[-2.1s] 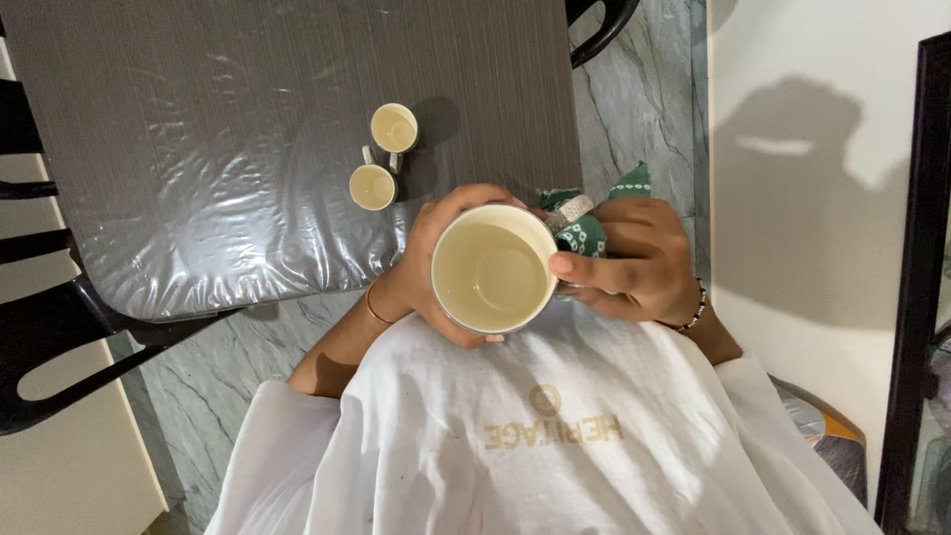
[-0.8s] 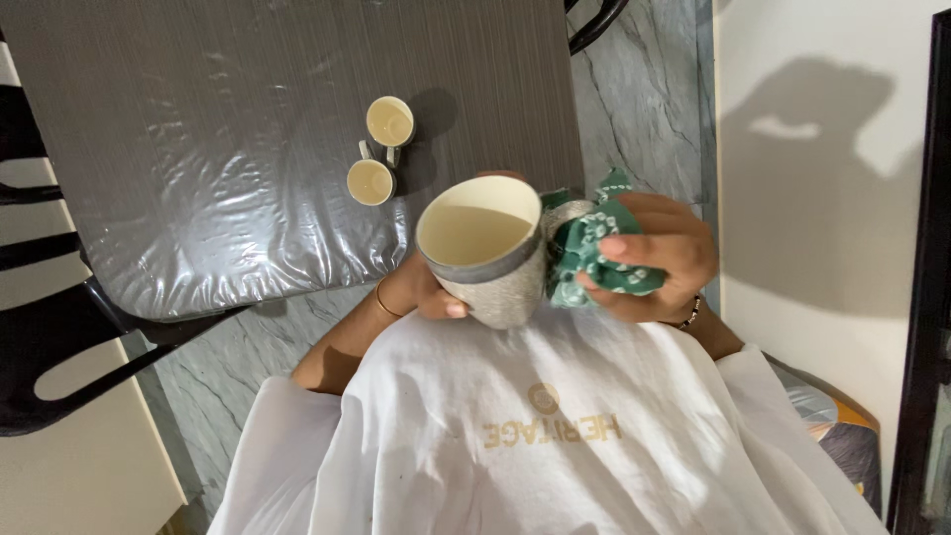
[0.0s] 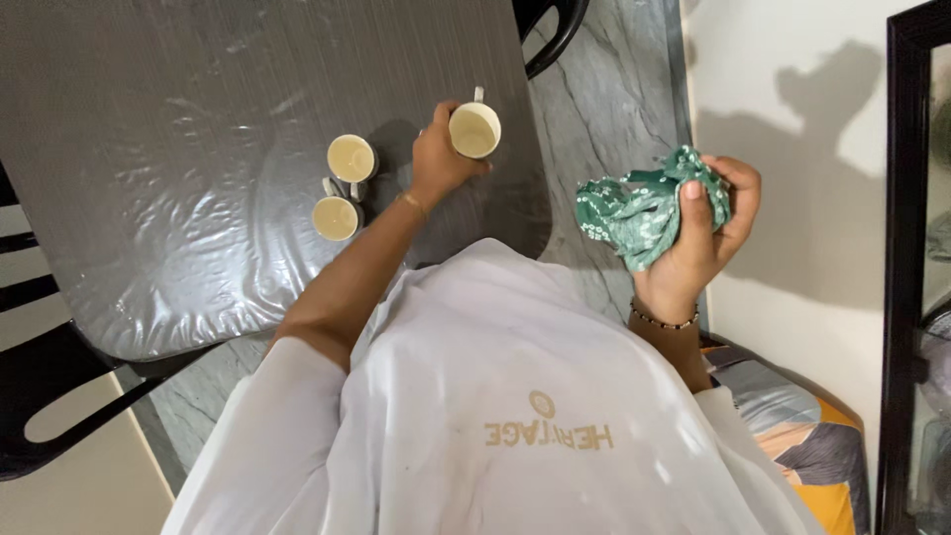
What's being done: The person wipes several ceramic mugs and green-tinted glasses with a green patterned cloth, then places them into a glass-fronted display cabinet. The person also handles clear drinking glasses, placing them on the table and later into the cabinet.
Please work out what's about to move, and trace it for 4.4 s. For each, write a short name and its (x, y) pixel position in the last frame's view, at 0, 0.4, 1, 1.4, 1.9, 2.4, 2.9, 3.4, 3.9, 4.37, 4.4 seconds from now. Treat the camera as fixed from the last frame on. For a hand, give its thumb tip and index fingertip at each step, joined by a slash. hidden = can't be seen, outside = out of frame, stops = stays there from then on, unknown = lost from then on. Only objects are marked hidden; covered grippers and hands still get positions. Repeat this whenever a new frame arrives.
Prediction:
grey speckled ceramic mug: (474, 131) (468, 106) (491, 89) stops
grey speckled ceramic mug: (351, 159) (351, 159) (351, 159) (379, 153) (392, 182) hidden (570, 423) hidden (510, 370) (462, 361) (461, 360)
green patterned cloth: (651, 211) (668, 204) (670, 191) (663, 194) (519, 147) (528, 193) (559, 194) (738, 193) (745, 220) (728, 220) (728, 219)
left hand: (489, 169)/(462, 110) (485, 145)/(456, 92) (443, 172)/(408, 120) (404, 154)/(398, 155) (447, 135)/(488, 132) (491, 219)/(493, 208) (519, 212)/(507, 139) (527, 301)/(528, 203) (495, 347)/(528, 205) (450, 369)/(526, 237) (452, 369)/(526, 235)
right hand: (696, 184)/(717, 168) (711, 179)/(731, 160) (709, 169)/(741, 141) (707, 178)/(724, 140) (482, 192)/(479, 138) (533, 156)/(518, 145) (562, 184)/(545, 130) (840, 190)/(782, 110) (870, 204)/(821, 127) (878, 195)/(835, 137) (878, 193)/(836, 136)

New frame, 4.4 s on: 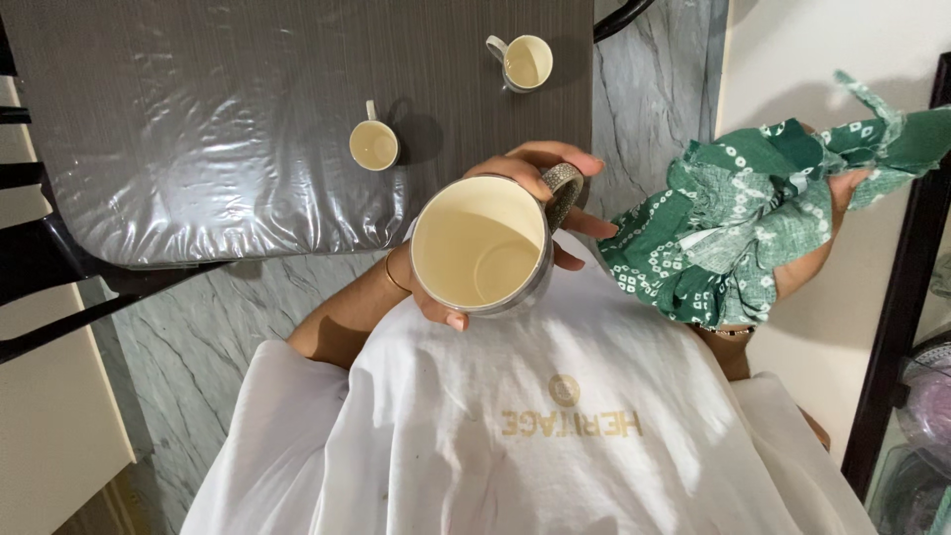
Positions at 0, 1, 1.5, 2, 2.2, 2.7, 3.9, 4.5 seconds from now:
grey speckled ceramic mug: (481, 245) (442, 67) (445, 83) (453, 91) stops
grey speckled ceramic mug: (373, 146) (373, 146) (373, 146) (373, 146) (289, 146) (467, 179) (545, 212) (548, 214)
green patterned cloth: (736, 215) (695, 167) (639, 168) (644, 166) (630, 167) (575, 228) (617, 200) (586, 300)
left hand: (456, 326)/(540, 197) (473, 111)/(424, 46) (477, 123)/(437, 68) (417, 178)/(374, 117) (410, 168)/(371, 123) (468, 229)/(450, 110) (510, 264)/(508, 255) (524, 296)/(520, 278)
right hand: (885, 194)/(847, 139) (768, 128)/(739, 114) (682, 123)/(664, 116) (698, 113)/(678, 106) (677, 117)/(665, 108) (579, 175)/(563, 154) (551, 258)/(550, 284) (593, 281)/(579, 148)

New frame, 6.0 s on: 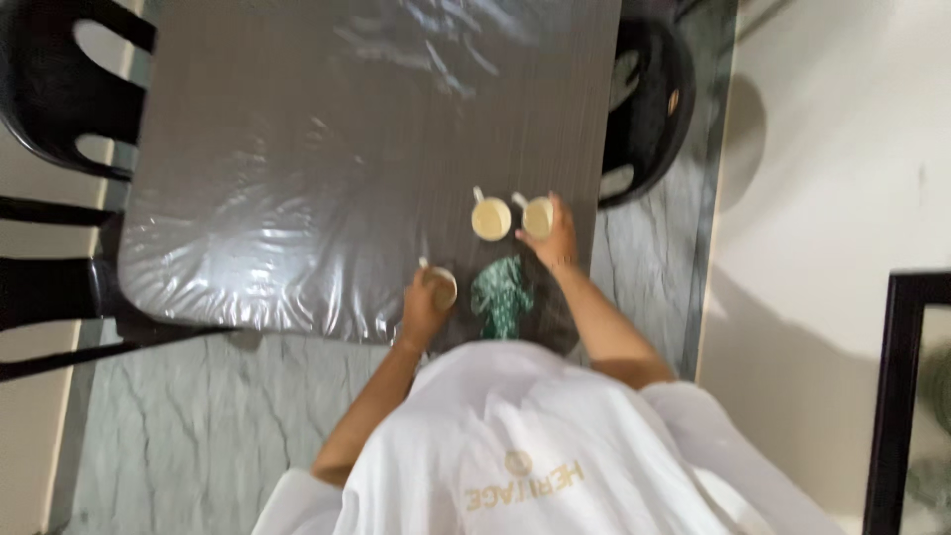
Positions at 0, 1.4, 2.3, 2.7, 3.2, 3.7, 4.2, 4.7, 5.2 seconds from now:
grey speckled ceramic mug: (538, 218) (549, 288) outside outside outside outside outside outside outside
grey speckled ceramic mug: (437, 288) (408, 245) outside outside outside outside hidden hidden hidden
left hand: (453, 307)/(447, 283) (407, 239)/(411, 231) (600, 497)/(590, 489) outside outside outside outside outside outside
right hand: (515, 233)/(553, 191) (535, 296)/(578, 287) outside outside outside outside outside outside outside

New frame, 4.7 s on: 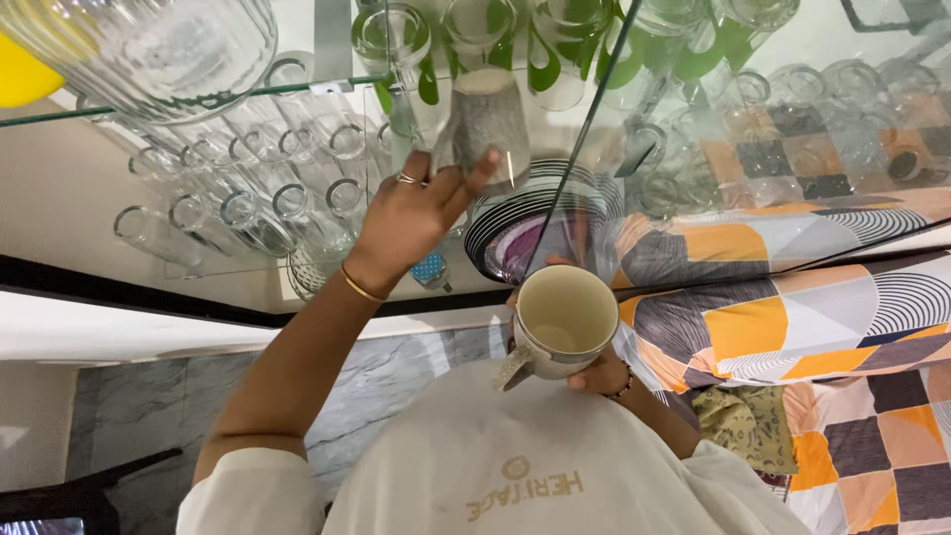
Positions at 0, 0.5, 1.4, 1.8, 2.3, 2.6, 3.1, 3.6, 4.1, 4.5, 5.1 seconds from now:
grey speckled ceramic mug: (563, 321) (563, 324) (534, 338) (543, 333) (535, 334) (537, 330) (517, 285) (497, 248) (507, 153) (553, 122) (552, 113)
grey speckled ceramic mug: (489, 129) (545, 134) (657, 119) (693, 103) (661, 110) (684, 95) stops
left hand: (443, 187)/(493, 146) (493, 201)/(547, 171) (572, 191)/(587, 159) (596, 148)/(623, 128) (573, 158)/(603, 131) (553, 169)/(574, 154) (462, 327)/(472, 333) (457, 259)/(490, 252) (495, 197)/(471, 120) (542, 151)/(525, 84) (546, 144)/(526, 75)
right hand: (574, 380)/(553, 257) (573, 389)/(544, 263) (556, 402)/(516, 281) (556, 405)/(522, 304) (554, 400)/(534, 352) (554, 392)/(533, 340) (537, 323)/(526, 224) (524, 282)/(513, 201) (502, 291)/(521, 190) (509, 361)/(466, 292) (521, 364)/(475, 313)

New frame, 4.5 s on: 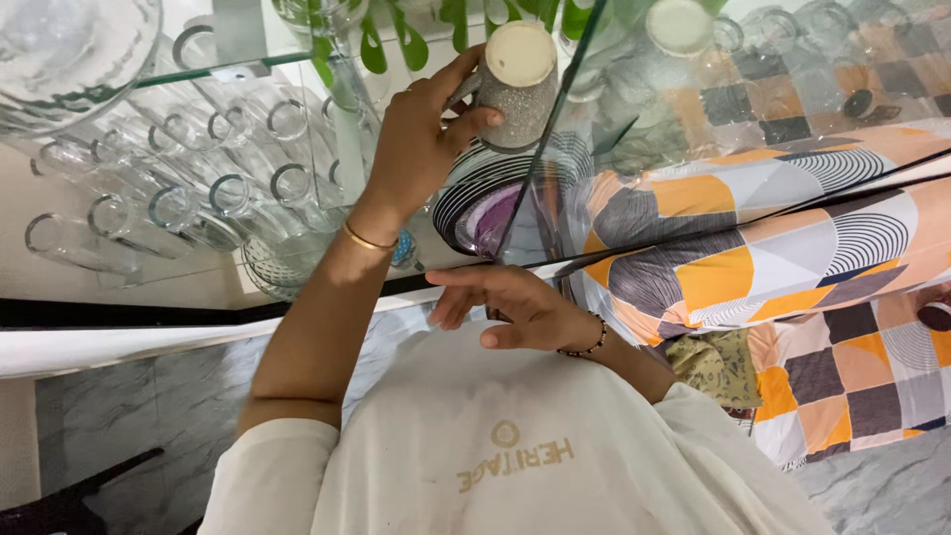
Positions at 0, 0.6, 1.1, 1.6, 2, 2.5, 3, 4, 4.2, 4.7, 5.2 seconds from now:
grey speckled ceramic mug: (517, 86) (516, 76) (548, 60) hidden hidden hidden (495, 65) stops
grey speckled ceramic mug: hidden hidden hidden hidden hidden hidden outside outside outside outside (372, 388)
left hand: (505, 119)/(484, 44) (510, 111)/(484, 34) (544, 87)/(549, 36) (594, 85)/(571, 60) (605, 74)/(583, 77) (624, 94)/(610, 71) (352, 341)/(325, 331) outside outside outside (459, 396)/(343, 368)
right hand: (482, 344)/(434, 275) (495, 347)/(445, 296) (524, 340)/(469, 299) (585, 317)/(525, 287) (618, 307)/(560, 282) (624, 307)/(561, 290) (467, 390)/(427, 383) outside outside outside (387, 387)/(373, 306)

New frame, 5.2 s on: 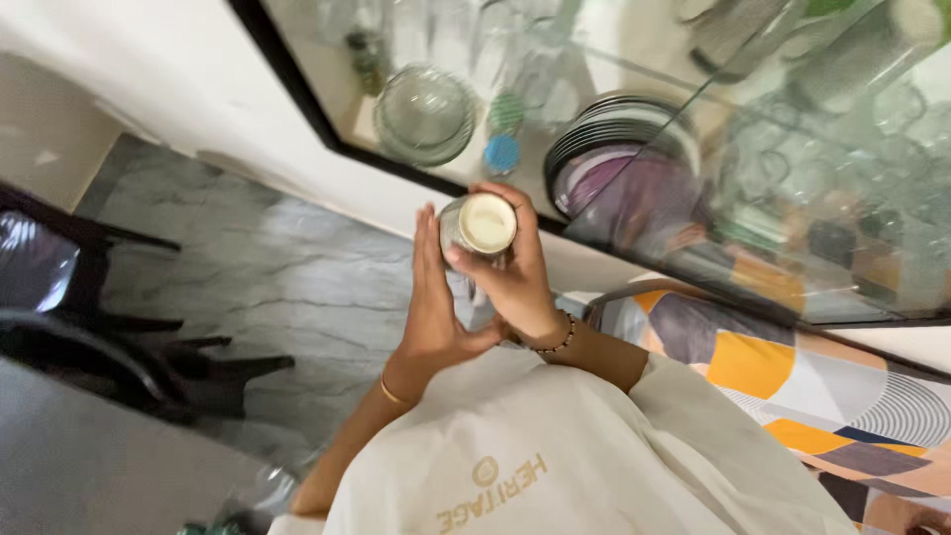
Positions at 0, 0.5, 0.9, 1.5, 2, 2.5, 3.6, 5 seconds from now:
grey speckled ceramic mug: (478, 230) (655, 24) (646, 8) (644, 13) (637, 13) (504, 41) stops
left hand: (499, 315)/(429, 220) (619, 107)/outside (606, 70)/outside (606, 55)/outside (616, 75)/outside (548, 109)/(542, 47) (323, 380)/(312, 368) (210, 322)/(198, 305)
right hand: (452, 262)/(482, 190) (611, 111)/(699, 27) (595, 102)/(674, 35) (562, 150)/(594, 107) (555, 161)/(590, 115) (583, 210)/(616, 178) (346, 358)/(333, 338) outside

